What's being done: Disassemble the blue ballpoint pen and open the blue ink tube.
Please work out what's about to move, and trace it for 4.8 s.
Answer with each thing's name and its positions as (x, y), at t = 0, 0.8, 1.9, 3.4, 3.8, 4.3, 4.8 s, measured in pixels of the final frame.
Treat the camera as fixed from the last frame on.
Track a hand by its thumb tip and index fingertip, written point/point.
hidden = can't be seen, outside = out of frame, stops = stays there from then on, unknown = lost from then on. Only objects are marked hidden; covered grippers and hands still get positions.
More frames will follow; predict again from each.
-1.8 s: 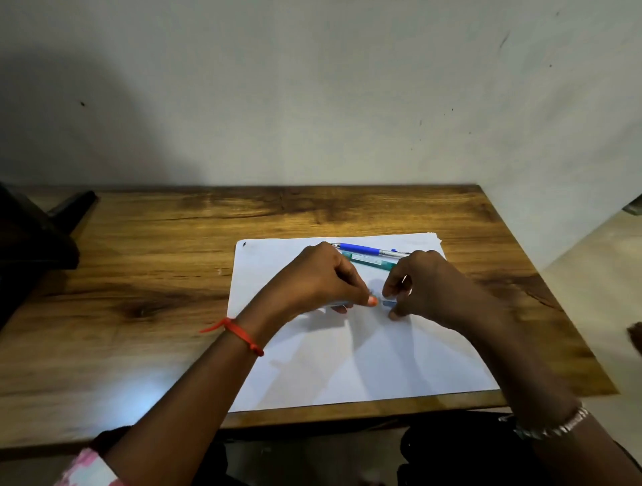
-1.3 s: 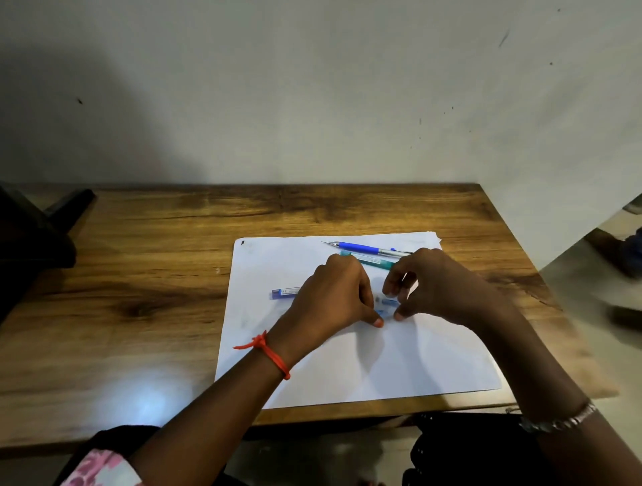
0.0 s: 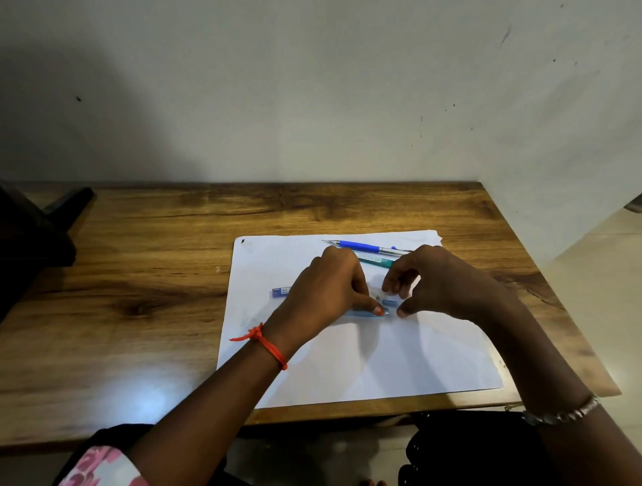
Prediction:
light blue mechanical pencil: (353, 314) (334, 310) stops
blue lead refill tube: (285, 293) (300, 289) (319, 239) (316, 218) stops
blue refill tube cap: hidden (326, 287) (346, 223) (367, 248) (379, 247) (385, 237) (391, 226)
left hand: (385, 305)/(367, 294) (310, 299)/(307, 281) (335, 240)/(333, 235) (331, 228)/(335, 218) (334, 231)/(335, 219) (331, 223)/(330, 212) (330, 224)/(331, 213)
right hand: (396, 315)/(383, 294) (330, 286)/(327, 273) (353, 219)/(347, 217) (347, 233)/(339, 238) (351, 230)/(348, 239) (351, 222)/(348, 236) (353, 217)/(351, 231)

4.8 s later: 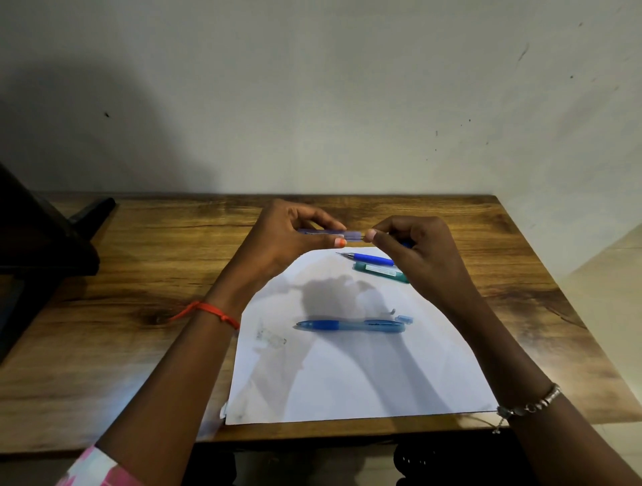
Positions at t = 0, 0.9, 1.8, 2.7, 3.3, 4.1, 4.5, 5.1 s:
blue lead refill tube: (332, 234) (326, 216) (340, 231) (348, 239) (348, 247) (351, 248) (340, 282) (336, 293)
blue refill tube cap: (406, 243) hidden (406, 237) (370, 231) (369, 241) (366, 243) (363, 266) (359, 297)
thin pencil lead: hidden hidden hidden hidden hidden hidden (328, 235) (364, 241)
left hand: (345, 240)/(346, 228) (335, 216)/(340, 216) (345, 233)/(346, 229) (351, 243)/(351, 239) (350, 249)/(350, 248) (353, 247)/(352, 248) (329, 227)/(330, 229) (355, 244)/(363, 239)
right hand: (368, 232)/(365, 246) (418, 209)/(419, 221) (404, 234)/(391, 219) (370, 234)/(372, 217) (368, 244)/(367, 228) (362, 248)/(365, 232) (358, 285)/(360, 273) (371, 240)/(368, 239)

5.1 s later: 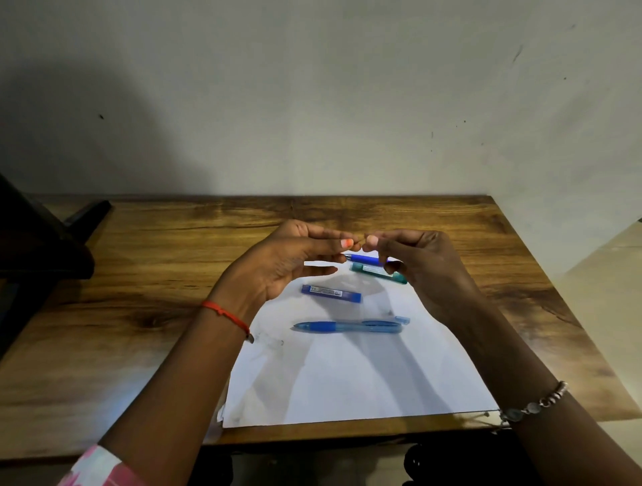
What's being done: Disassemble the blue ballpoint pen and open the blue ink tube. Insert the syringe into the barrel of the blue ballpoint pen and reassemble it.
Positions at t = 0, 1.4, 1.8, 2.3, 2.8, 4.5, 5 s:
light blue mechanical pencil: (347, 327) (347, 327) (347, 327) (347, 327) (347, 327) (350, 239) (350, 241)
thin pencil lead: (359, 243) (358, 273) (359, 276) (354, 257) (369, 242) hidden hidden
left hand: (351, 245)/(358, 240) (341, 264)/(341, 258) (337, 262)/(340, 262) (344, 254)/(342, 259) (360, 258)/(361, 247) (348, 256)/(356, 237) (352, 259)/(357, 237)
right hand: (366, 241)/(364, 240) (370, 259)/(369, 258) (373, 258)/(372, 260) (364, 253)/(366, 249) (386, 236)/(386, 235) unknown

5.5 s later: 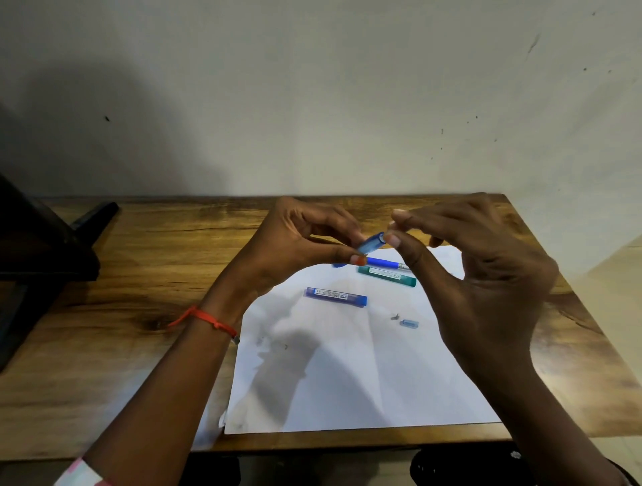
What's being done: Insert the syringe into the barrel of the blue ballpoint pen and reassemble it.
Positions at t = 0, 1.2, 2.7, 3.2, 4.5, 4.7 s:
light blue mechanical pencil: (361, 251) (365, 252) (356, 266) (351, 275) (368, 261) (368, 262)
small translucent blue pencil cap: (409, 324) (409, 324) (409, 324) (409, 324) (435, 211) (431, 214)
tiny white eraser plug: (395, 317) (397, 318) (400, 239) (397, 249) (412, 223) (413, 225)
left hand: (363, 264)/(369, 244) (365, 264)/(369, 245) (365, 268)/(367, 257) (366, 271)/(373, 256) (372, 262)/(378, 252) (373, 264)/(380, 253)
right hand: (395, 225)/(403, 206) (392, 310)/(395, 298) (409, 233)/(398, 230) (405, 248)/(390, 231) (443, 220)/(435, 196) (438, 220)/(432, 200)

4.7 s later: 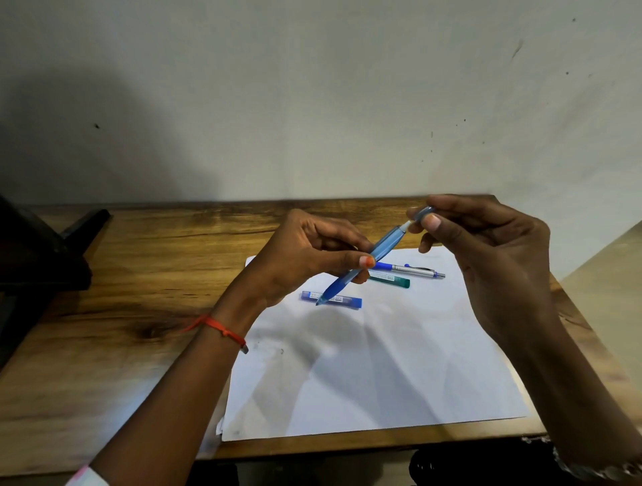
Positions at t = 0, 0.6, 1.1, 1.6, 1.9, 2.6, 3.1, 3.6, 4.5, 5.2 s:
light blue mechanical pencil: (363, 262) (366, 260) (383, 243) (463, 114) outside outside outside outside (559, 13) outside
small translucent blue pencil cap: (423, 213) (411, 215) (418, 181) outside hidden hidden hidden hidden outside hidden
left hand: (368, 264)/(375, 253) (372, 256)/(383, 237) (381, 234)/(394, 217) (352, 204)/(370, 231) (361, 210)/(380, 236) (361, 210)/(383, 233) (359, 210)/(380, 230) (360, 210)/(380, 231) (367, 224)/(381, 228) (367, 223)/(383, 227)
right hand: (430, 219)/(423, 200) (409, 223)/(410, 195) (396, 203)/(378, 194) outside/(530, 36) outside outside outside outside outside outside

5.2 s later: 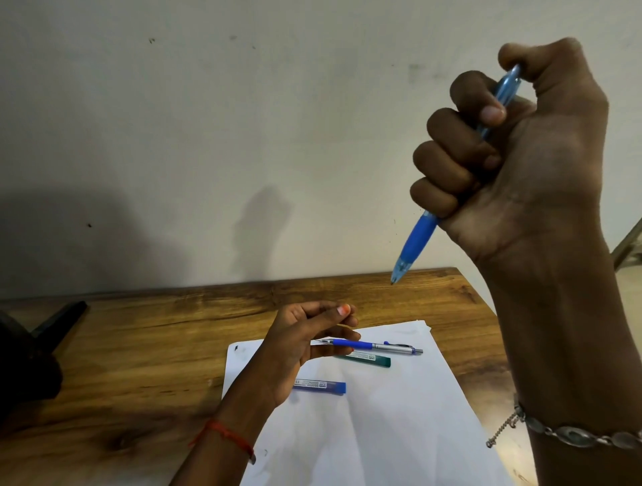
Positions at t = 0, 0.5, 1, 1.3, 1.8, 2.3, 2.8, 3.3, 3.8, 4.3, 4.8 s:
light blue mechanical pencil: (455, 174) (453, 172) (453, 173) (450, 180) (447, 183) (444, 186) (442, 184) (442, 190) (450, 186) (455, 186) (454, 190)
small translucent blue pencil cap: (515, 72) (502, 69) (502, 75) (497, 89) (492, 95) (489, 101) (486, 98) (487, 108) (495, 104) (503, 104) (503, 116)
left hand: (345, 312)/(359, 314) (348, 311)/(361, 313) (350, 311)/(364, 312) (351, 310)/(364, 310) (351, 308)/(365, 310) (353, 306)/(368, 312) (351, 307)/(367, 313) (352, 306)/(366, 310) (353, 308)/(368, 310) (355, 310)/(370, 311) (357, 300)/(383, 311)
right hand: (507, 47)/(501, 123) (498, 41)/(497, 128) (512, 53)/(486, 143) (500, 71)/(488, 146) (494, 74)/(482, 148) (492, 78)/(480, 150) (487, 84)/(468, 152) (488, 87)/(473, 152) (497, 88)/(474, 152) (503, 89)/(487, 150) (502, 101)/(486, 155)

